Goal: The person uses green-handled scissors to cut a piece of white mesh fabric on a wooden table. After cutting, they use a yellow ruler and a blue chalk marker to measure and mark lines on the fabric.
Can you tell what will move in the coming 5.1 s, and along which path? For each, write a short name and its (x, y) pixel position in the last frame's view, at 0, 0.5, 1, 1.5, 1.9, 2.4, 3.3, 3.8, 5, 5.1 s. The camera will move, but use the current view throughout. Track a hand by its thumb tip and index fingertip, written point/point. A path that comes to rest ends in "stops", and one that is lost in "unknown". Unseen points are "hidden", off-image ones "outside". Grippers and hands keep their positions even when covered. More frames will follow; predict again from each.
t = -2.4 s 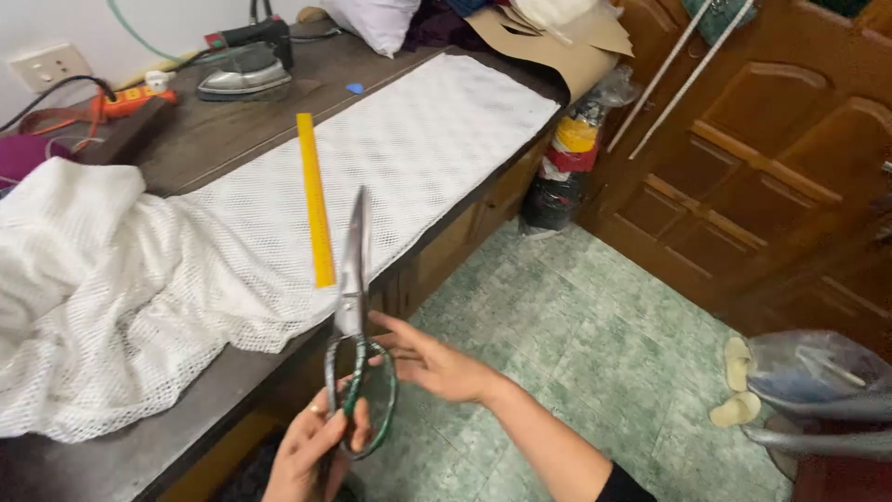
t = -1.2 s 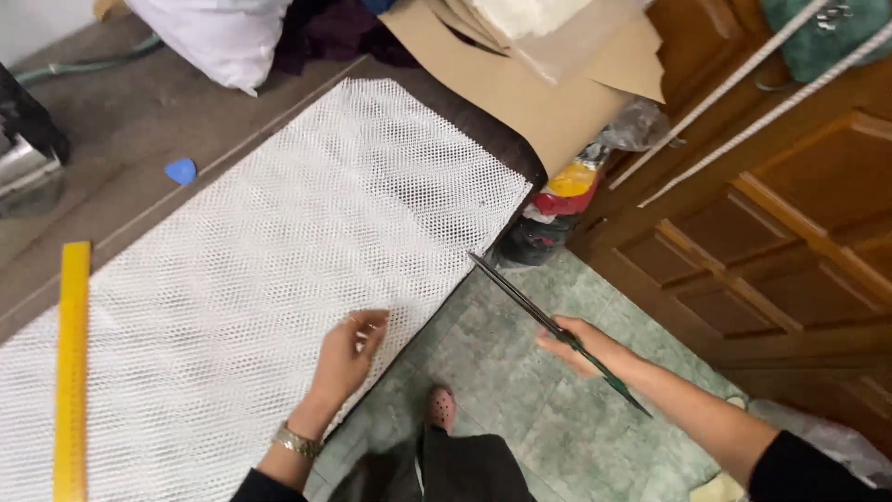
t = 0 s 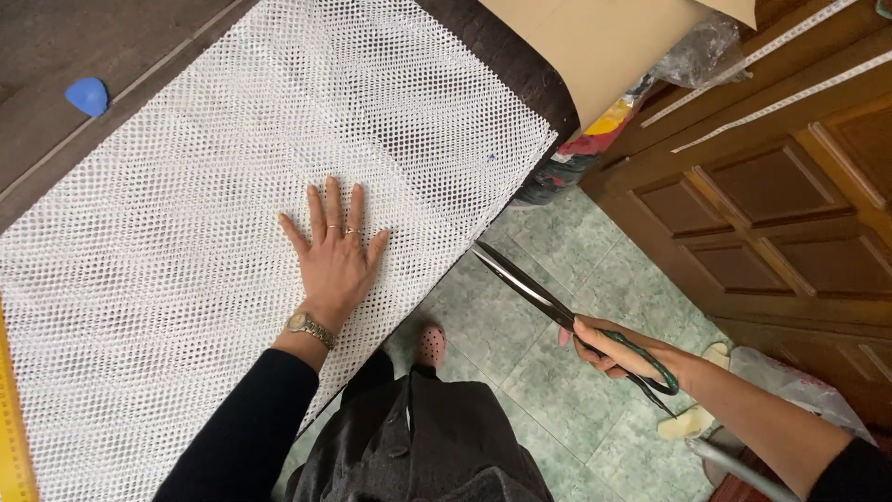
green-handled scissors: (569, 319) (570, 319) (531, 292) (534, 293) (554, 315) (558, 318) (517, 284) stops
left hand: (389, 228)/(360, 183) (389, 229)/(360, 183) (388, 229)/(359, 185) (388, 229)/(359, 185) (452, 272)/(432, 232) (450, 255)/(441, 248) (348, 209)/(311, 173) (354, 217)/(318, 178) stops
right hand: (572, 314)/(561, 350) (575, 319)/(563, 341) (529, 296)/(517, 297) (538, 291)/(531, 315) (566, 295)/(544, 344) (568, 301)/(556, 350) (519, 289)/(511, 311) (509, 294)/(511, 314) (506, 294)/(522, 318) (503, 291)/(519, 316)

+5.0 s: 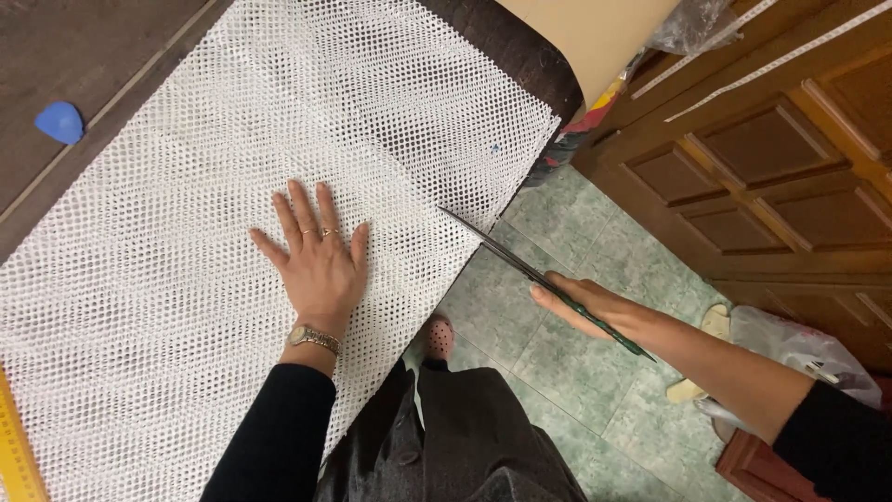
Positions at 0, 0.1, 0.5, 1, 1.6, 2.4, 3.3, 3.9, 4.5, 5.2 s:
green-handled scissors: (538, 279) (539, 279) (542, 280) (548, 279) (502, 252) (506, 252) (478, 228) (479, 225) (446, 204) (423, 189)
left hand: (365, 221)/(321, 184) (365, 222)/(322, 184) (366, 222)/(323, 184) (367, 221)/(324, 184) (368, 219)/(324, 183) (367, 221)/(324, 184) (366, 220)/(323, 182) (359, 218)/(321, 182) (294, 148)/(251, 113) (292, 147)/(247, 113)
right hand: (529, 285)/(545, 307) (526, 282)/(542, 305) (528, 286)/(551, 315) (547, 283)/(561, 316) (500, 261)/(502, 278) (498, 254)/(514, 295) (460, 229)/(486, 267) (467, 228)/(502, 265) (424, 205)/(456, 244) (400, 192)/(452, 237)

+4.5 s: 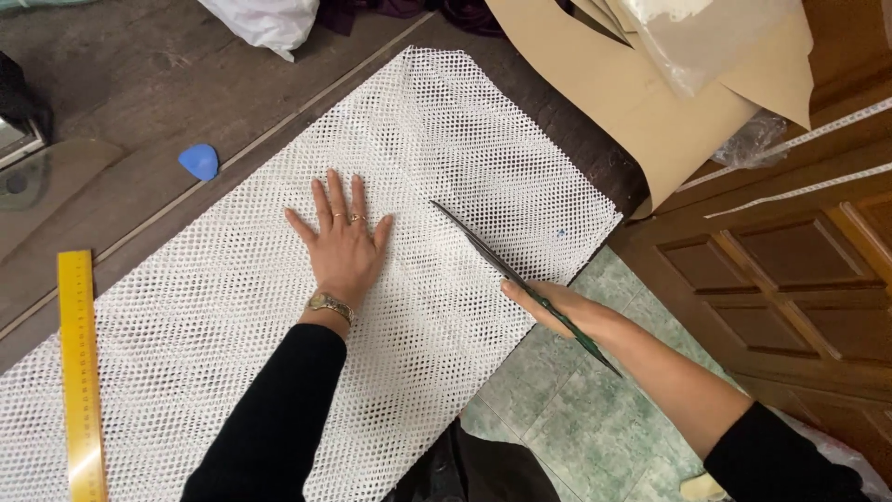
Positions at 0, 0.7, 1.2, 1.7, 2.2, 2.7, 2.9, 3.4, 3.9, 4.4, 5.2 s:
green-handled scissors: (516, 280) (508, 269) (500, 262) (497, 259) (479, 242) (475, 235) (465, 225) (462, 225) (456, 215) (433, 197) (423, 181)
right hand: (498, 280)/(517, 317) (491, 272)/(524, 314) (487, 260)/(520, 300) (478, 259)/(515, 301) (455, 238)/(482, 281) (456, 233)/(483, 275) (448, 221)/(475, 248) (446, 220)/(471, 255) (442, 208)/(469, 247) (406, 187)/(438, 229) (396, 171)/(432, 216)

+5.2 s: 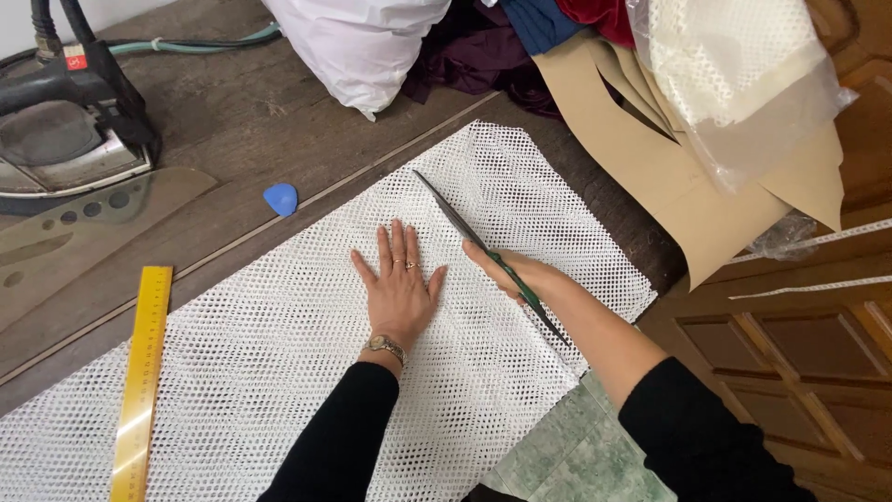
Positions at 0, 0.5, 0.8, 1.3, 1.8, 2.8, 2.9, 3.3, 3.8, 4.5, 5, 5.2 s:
green-handled scissors: (482, 247) (481, 253) (489, 253) (464, 223) (461, 228) (589, 249) (588, 246) (600, 233) (577, 225) (583, 220) (581, 212) (579, 213)
large white mesh offcut: hidden hidden hidden (552, 237) (552, 237) (552, 237) (552, 237) (553, 246) (559, 243) (565, 238) (563, 222) (558, 226)
left hand: (446, 266)/(412, 230) (443, 267)/(410, 231) (446, 267)/(412, 231) (446, 265)/(413, 230) (446, 266)/(412, 230) (488, 250)/(450, 232) (529, 239)/(479, 233) (486, 225)/(471, 231) (442, 190)/(432, 194) (456, 206)/(442, 205) (339, 175)/(332, 181) (329, 193)/(327, 194)
right hand: (462, 236)/(484, 278) (460, 245)/(479, 283) (472, 244)/(496, 286) (438, 211)/(465, 247) (435, 218)/(462, 264) (578, 248)/(586, 277) (582, 250)/(587, 278) (595, 237)/(599, 262) (566, 236)/(564, 243) (573, 231)/(575, 242) (563, 220)/(570, 233) (566, 228)/(572, 241)

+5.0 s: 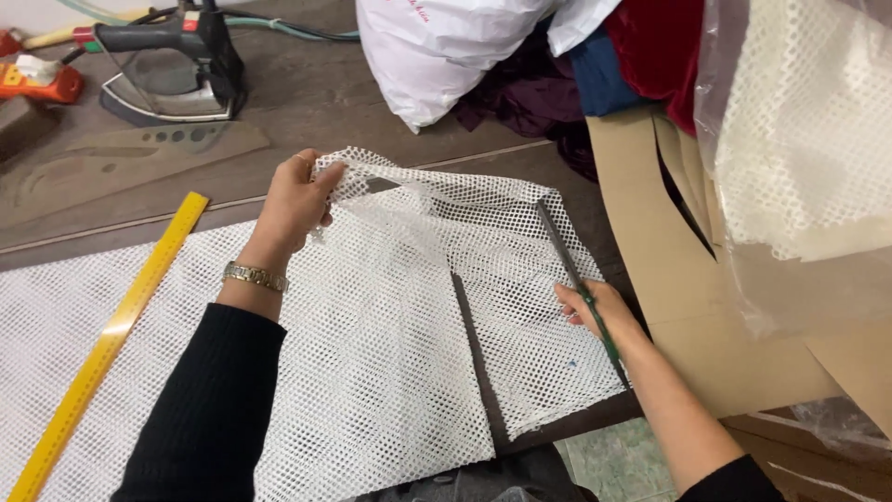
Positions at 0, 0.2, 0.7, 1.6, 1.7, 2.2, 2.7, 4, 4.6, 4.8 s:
green-handled scissors: (580, 286) (560, 286) (549, 328) (386, 308) (385, 311) (395, 334) (375, 306) (351, 318) (428, 263) (486, 199)
large white mesh offcut: (519, 286) (507, 287) (463, 289) (467, 300) (468, 299) (470, 297) (470, 296) (456, 306) (475, 319) (475, 319)
small white mesh scrap: hidden hidden hidden hidden hidden hidden hidden (284, 272) (254, 292) (214, 291)
left hand: (338, 167)/(334, 170) (323, 180)/(324, 179) (313, 203)/(326, 190) (310, 255)/(319, 237) (301, 253)/(323, 241) (318, 212)/(320, 222) (323, 264)/(322, 270) (270, 264)/(284, 265) (240, 283)/(253, 279) (199, 290)/(214, 277)
right hand: (554, 287)/(563, 303) (542, 294)/(550, 311) (568, 316)/(557, 362) (419, 286)/(392, 322) (419, 290)/(397, 325) (429, 323)/(410, 354) (407, 282)/(387, 324) (385, 301)/(376, 345) (420, 257)/(440, 272) (486, 228)/(514, 203)

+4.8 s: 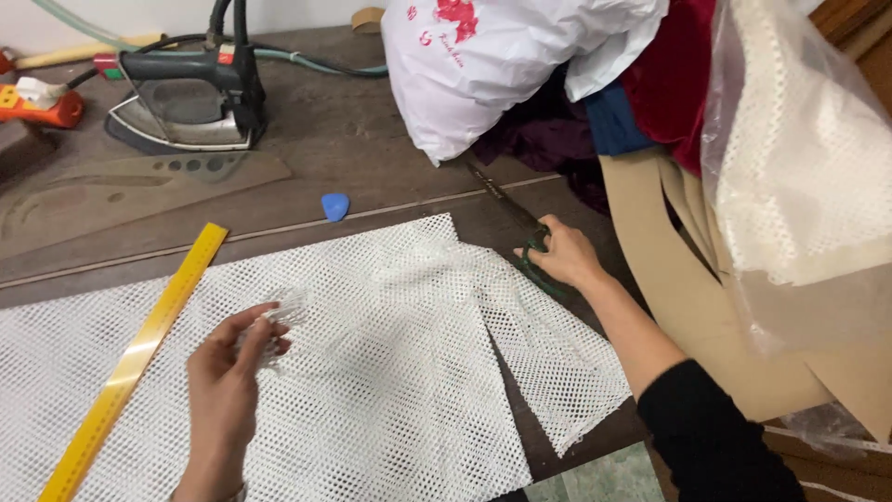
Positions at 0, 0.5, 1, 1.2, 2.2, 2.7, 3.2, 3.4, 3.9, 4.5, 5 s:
large white mesh offcut: (537, 335) (537, 335) (545, 325) (526, 224) (348, 131) stops
small white mesh scrap: (279, 321) (267, 320) (254, 351) (238, 356) (266, 325) (303, 291) (379, 297) (408, 314) (524, 222) (506, 208) (492, 198)
left hand: (266, 320)/(276, 306) (253, 321)/(262, 306) (235, 354)/(244, 336) (211, 362)/(218, 344) (193, 338)/(195, 315) (260, 309)/(256, 291) (355, 304)/(361, 304) (389, 317)/(400, 313) (386, 388)/(394, 372) (226, 460)/(237, 440) (103, 473)/(102, 462)
right hand: (516, 253)/(538, 229) (543, 248)/(553, 221) (548, 289)/(543, 274) (568, 196)/(560, 167) (289, 318)/(281, 303) (288, 297)/(284, 283) (357, 298)/(357, 274) (388, 330)/(384, 299) (528, 220)/(518, 216) (431, 171)/(437, 175) (354, 213)/(369, 202)

